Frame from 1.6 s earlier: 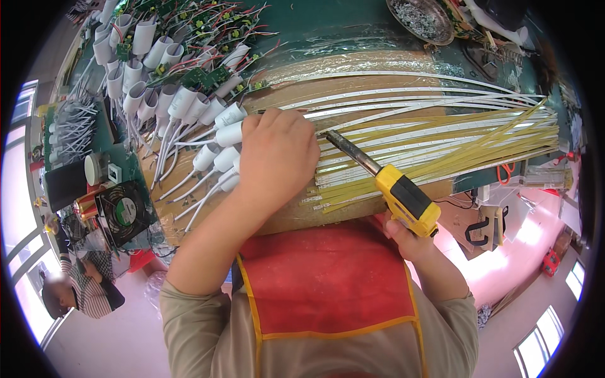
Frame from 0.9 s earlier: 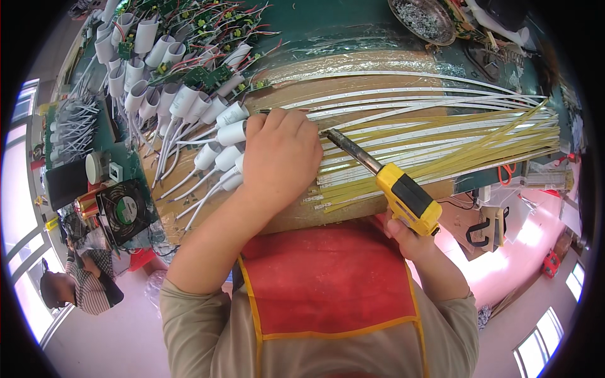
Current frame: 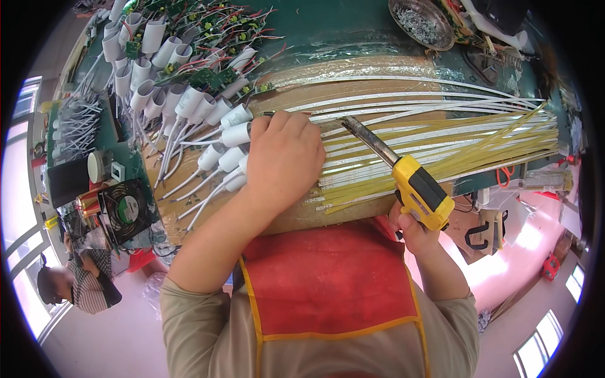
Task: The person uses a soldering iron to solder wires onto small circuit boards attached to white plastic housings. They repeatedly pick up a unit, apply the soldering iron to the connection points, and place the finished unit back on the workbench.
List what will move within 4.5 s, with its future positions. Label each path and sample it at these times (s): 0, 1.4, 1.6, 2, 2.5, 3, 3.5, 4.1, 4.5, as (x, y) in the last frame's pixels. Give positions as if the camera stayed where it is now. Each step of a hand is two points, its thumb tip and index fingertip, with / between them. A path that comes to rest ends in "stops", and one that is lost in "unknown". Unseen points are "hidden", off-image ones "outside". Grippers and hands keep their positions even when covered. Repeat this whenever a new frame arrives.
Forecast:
yellow soldering gun: (410, 180) (426, 171) (429, 169) (435, 170) (435, 172) stops
white housing with circuit board: hidden (252, 159) (253, 159) (236, 89) (236, 95) stops
left hand: (320, 140)/(320, 136) (269, 176)/(272, 144) (260, 175)/(266, 149) (255, 112)/(264, 83) (351, 221)/(348, 159) (327, 159)/(324, 146) (324, 150)/(319, 145) (333, 167)/(327, 156) (320, 146)/(319, 139)
right hand: (396, 218)/(398, 208) (417, 212)/(406, 174) (419, 211)/(409, 173) (425, 209)/(412, 170) (422, 215)/(413, 172) stops

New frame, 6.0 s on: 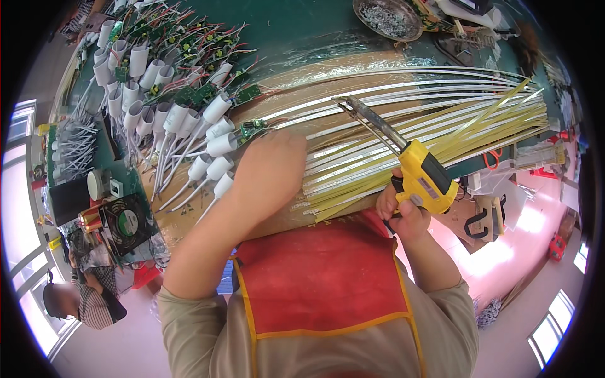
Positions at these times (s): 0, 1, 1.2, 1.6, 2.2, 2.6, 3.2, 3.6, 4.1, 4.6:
yellow soldering gun: (417, 163) (419, 164) (418, 165) (418, 165) (419, 162) (419, 162) (418, 165) (417, 166) (417, 167) (385, 181)
white housing with circuit board: (176, 117) (176, 117) (176, 117) (176, 117) (178, 112) (183, 115) (236, 178) (243, 195) (235, 194) (225, 142)
left hand: (304, 155)/(300, 152) (291, 154)/(295, 140) (289, 158)/(292, 147) (303, 195)/(301, 159) (206, 128)/(192, 108) (190, 126)/(177, 102) (247, 195)/(249, 172) (286, 195)/(295, 176) (272, 191)/(282, 175) (277, 153)/(283, 147)
right hand: (403, 206)/(393, 167) (404, 207)/(394, 167) (407, 206)/(393, 166) (408, 207)/(395, 167) (408, 203)/(397, 166) (407, 204)/(397, 165) (405, 207)/(395, 167) (404, 207)/(394, 167) (404, 208)/(394, 168) (374, 220)/(373, 210)

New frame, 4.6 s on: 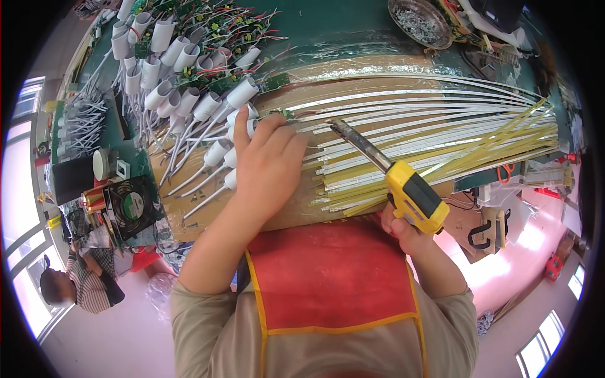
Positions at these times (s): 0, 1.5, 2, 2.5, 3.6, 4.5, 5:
yellow soldering gun: (404, 184) (389, 180) (397, 178) (395, 177) (393, 175) (397, 168) (395, 167)
left hand: (300, 146)/(307, 140) (300, 136)/(301, 135) (301, 137)/(301, 134) (302, 137)/(301, 134) stops
right hand: (390, 221)/(389, 212) (382, 217)/(384, 204) (391, 217)/(387, 184) (388, 215)/(386, 195) (387, 213)/(385, 195) (394, 206)/(386, 181) (393, 203)/(387, 186)

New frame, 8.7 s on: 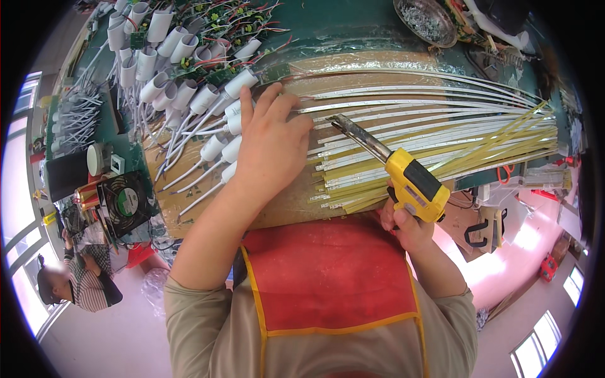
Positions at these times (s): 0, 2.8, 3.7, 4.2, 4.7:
yellow soldering gun: (405, 172) (409, 172) (405, 173) (406, 174) (400, 189)
white housing with circuit board: (243, 121) (241, 85) stops
white housing with circuit board: hidden (272, 176) (262, 180) (245, 168) (244, 167)
right hand: (396, 212)/(392, 177) (395, 210)/(392, 191) (394, 211)/(392, 179) (395, 214)/(392, 179) (388, 227)/(389, 213)

